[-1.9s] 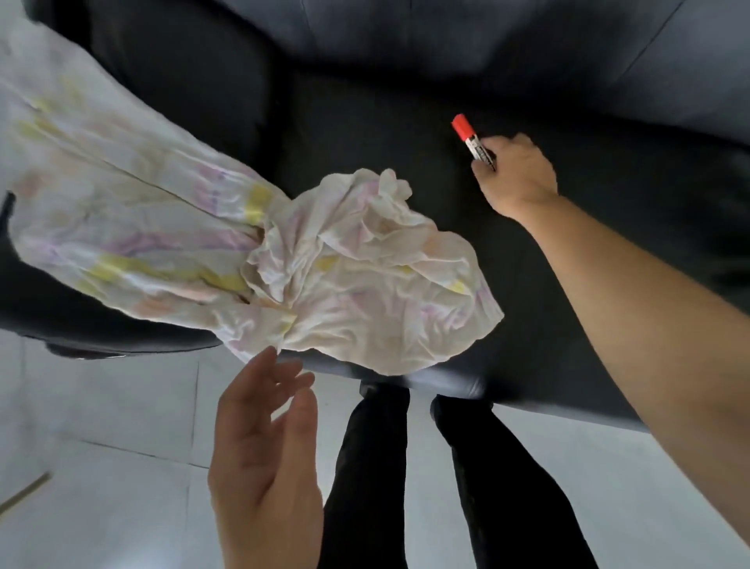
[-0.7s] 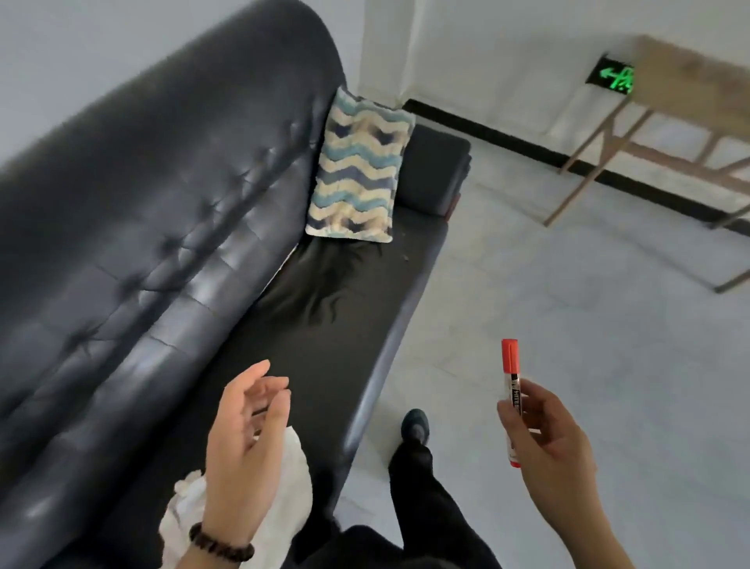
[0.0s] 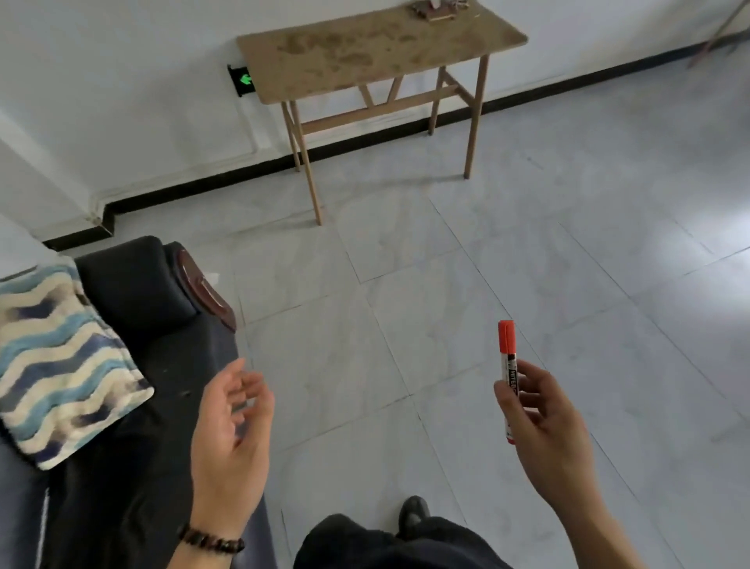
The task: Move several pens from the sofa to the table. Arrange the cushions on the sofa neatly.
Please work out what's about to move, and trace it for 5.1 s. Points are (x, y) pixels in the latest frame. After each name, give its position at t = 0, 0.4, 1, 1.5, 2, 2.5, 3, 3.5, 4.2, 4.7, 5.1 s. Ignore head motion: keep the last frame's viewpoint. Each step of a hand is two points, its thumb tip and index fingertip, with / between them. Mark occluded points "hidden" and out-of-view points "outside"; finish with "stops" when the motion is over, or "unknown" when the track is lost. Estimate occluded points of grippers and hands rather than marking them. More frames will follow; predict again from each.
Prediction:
red-capped marker: (510, 378) (454, 184) (479, 32) outside outside outside outside outside hidden hidden hidden
left hand: (271, 393)/(252, 361) (298, 222)/(283, 205) (380, 35)/(377, 21) outside outside outside outside outside outside (457, 66)/(452, 55) (365, 125)/(353, 125)
right hand: (497, 384)/(504, 366) (453, 211)/(455, 196) (477, 64)/(482, 53) outside outside outside outside outside outside (413, 33)/(397, 36) (328, 102)/(310, 97)

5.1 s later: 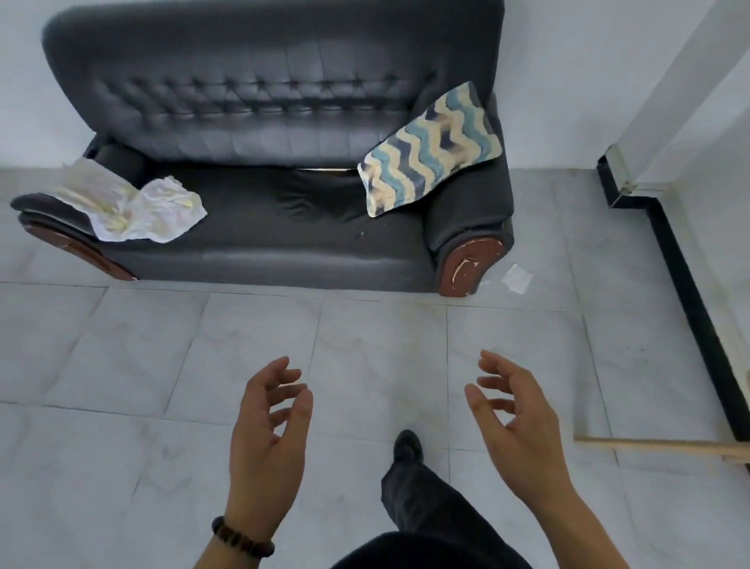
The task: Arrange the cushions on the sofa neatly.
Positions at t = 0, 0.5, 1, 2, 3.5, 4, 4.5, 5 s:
wavy-striped cushion: (429, 150) (429, 150) (429, 150) (413, 132) (322, 144) stops
left hand: (305, 395)/(293, 363) (289, 194)/(280, 170) (313, 90)/(310, 72) (357, 151)/(360, 152) (285, 149)/(283, 154) (295, 153)/(282, 143) (288, 168)/(284, 169) (295, 158)/(294, 162)
right hand: (467, 389)/(481, 357) (414, 187)/(425, 168) (409, 82)/(421, 69) (418, 121)/(427, 125) (349, 151)/(375, 146) (345, 153)/(360, 133) (356, 145)/(357, 147) (347, 152)/(357, 153)

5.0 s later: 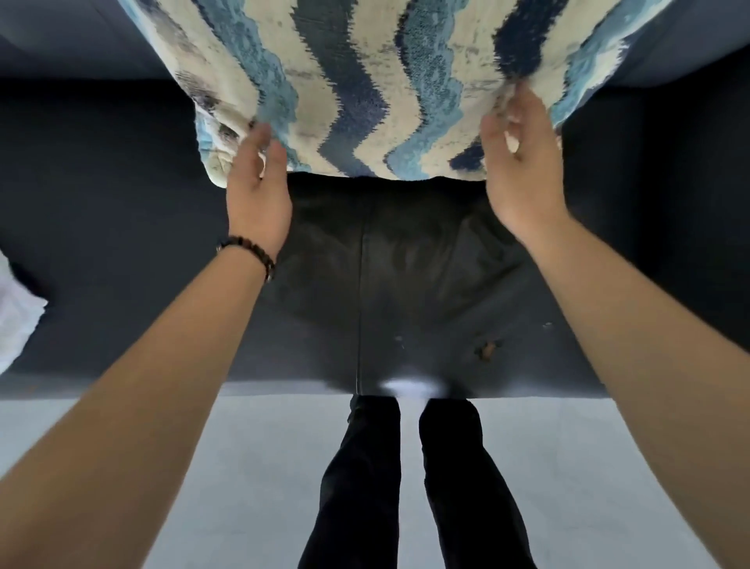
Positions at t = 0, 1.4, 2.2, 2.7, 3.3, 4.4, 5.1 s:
wavy-striped cushion: (381, 76) (339, 63) stops

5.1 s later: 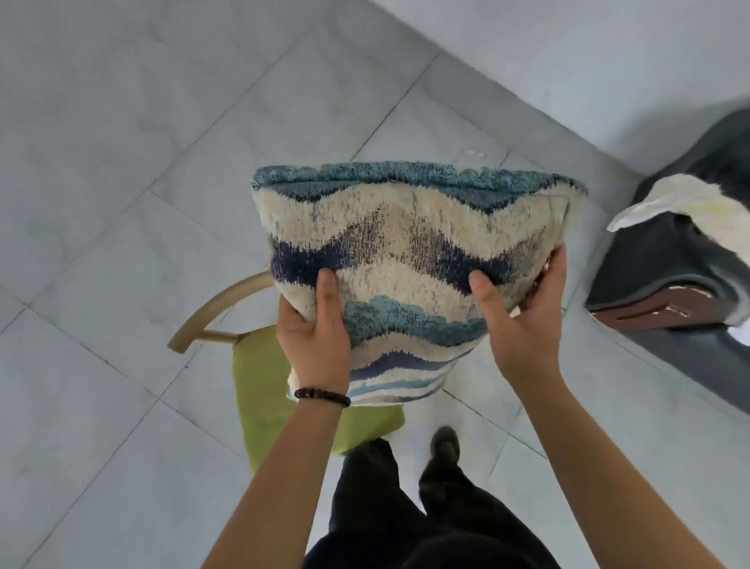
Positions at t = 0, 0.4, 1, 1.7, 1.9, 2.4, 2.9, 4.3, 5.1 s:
wavy-striped cushion: (404, 282) outside outside outside outside outside outside outside outside
left hand: (323, 272)/(326, 284) outside outside outside outside outside outside outside outside
right hand: (474, 275)/(548, 233) outside outside outside outside outside outside outside outside

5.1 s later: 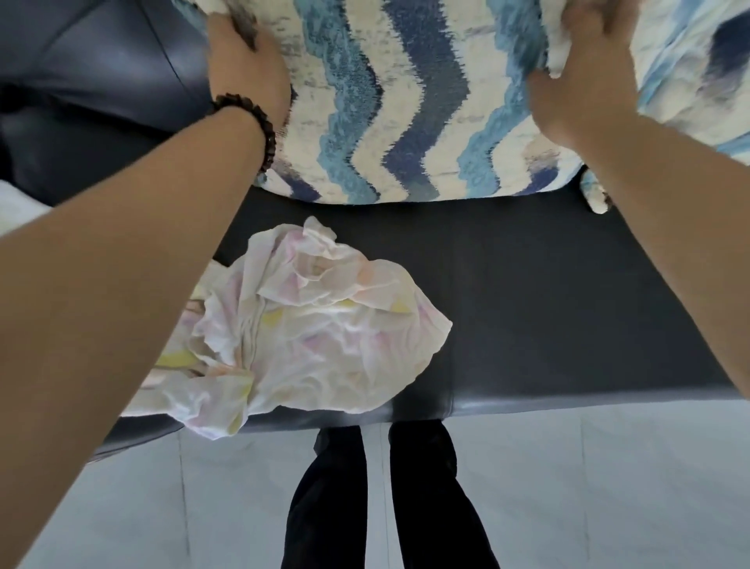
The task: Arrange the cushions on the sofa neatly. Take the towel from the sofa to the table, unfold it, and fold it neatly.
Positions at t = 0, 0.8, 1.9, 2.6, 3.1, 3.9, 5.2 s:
wavy-striped cushion: (410, 88) (331, 174) (331, 174) (331, 174) (331, 174) hidden hidden
white towel with pastel stripes: (281, 334) (211, 320) hidden hidden hidden hidden hidden
left hand: (253, 26)/(257, 47) (135, 419)/(132, 395) unknown
right hand: (543, 74)/(568, 26) (228, 417)/(219, 346) unknown

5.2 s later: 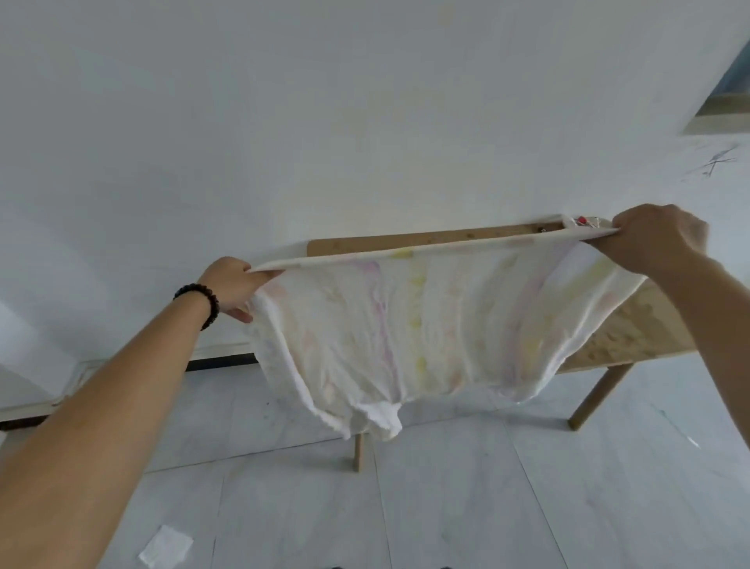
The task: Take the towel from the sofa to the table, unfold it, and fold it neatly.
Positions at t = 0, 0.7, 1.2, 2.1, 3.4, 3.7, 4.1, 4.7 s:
white towel with pastel stripes: (428, 323) (424, 251) (430, 72) (419, 263) (424, 300) (434, 295) (464, 278) (505, 279)
left hand: (283, 264)/(257, 294) (299, 128)/(284, 133) outside (311, 327)/(305, 330) (400, 376)/(386, 353) (474, 345)/(458, 328) (588, 339)/(557, 335) (587, 334)/(581, 332)
right hand: (582, 228)/(615, 248) (542, 135)/(566, 140) outside (532, 300)/(538, 301) (527, 366)/(538, 350) (561, 325)/(569, 315) (553, 291)/(558, 296) (569, 268)/(562, 273)

